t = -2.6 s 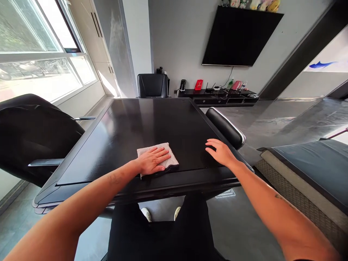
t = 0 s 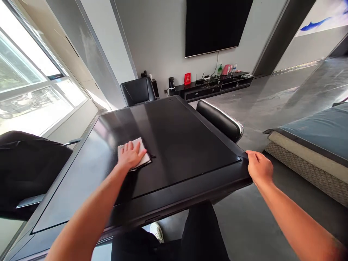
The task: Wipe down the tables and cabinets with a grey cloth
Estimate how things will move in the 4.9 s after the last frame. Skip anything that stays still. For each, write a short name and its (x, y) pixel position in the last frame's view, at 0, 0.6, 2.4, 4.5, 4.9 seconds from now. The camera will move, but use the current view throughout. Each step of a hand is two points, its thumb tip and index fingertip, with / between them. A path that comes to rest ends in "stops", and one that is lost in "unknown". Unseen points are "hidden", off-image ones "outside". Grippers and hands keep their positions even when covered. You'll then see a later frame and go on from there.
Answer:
grey cleaning cloth: (134, 154) (216, 141) (63, 214) (44, 235) (50, 226)
left hand: (145, 149)/(139, 143) (237, 142)/(226, 131) (77, 212)/(79, 193) (63, 230)/(59, 210) (59, 221)/(60, 202)
right hand: (250, 153)/(244, 152) (253, 157)/(246, 152) (257, 160)/(249, 155) unknown

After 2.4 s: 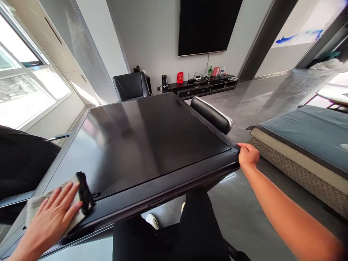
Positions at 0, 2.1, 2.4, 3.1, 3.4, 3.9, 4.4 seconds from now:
grey cleaning cloth: (60, 207) (39, 229) (45, 221) (77, 155) (138, 128) (199, 124) (185, 128)
left hand: (75, 205)/(76, 185) (62, 222)/(55, 204) (55, 215)/(53, 196) (90, 144)/(82, 143) (149, 123)/(142, 120) (214, 123)/(206, 117) (193, 125)/(190, 121)

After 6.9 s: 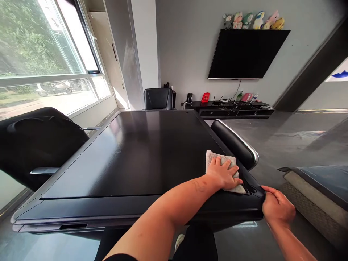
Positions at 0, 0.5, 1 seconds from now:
grey cleaning cloth: (224, 172) (178, 175) (82, 186)
left hand: (247, 180)/(238, 167) (190, 181)/(189, 166) (87, 188)/(97, 177)

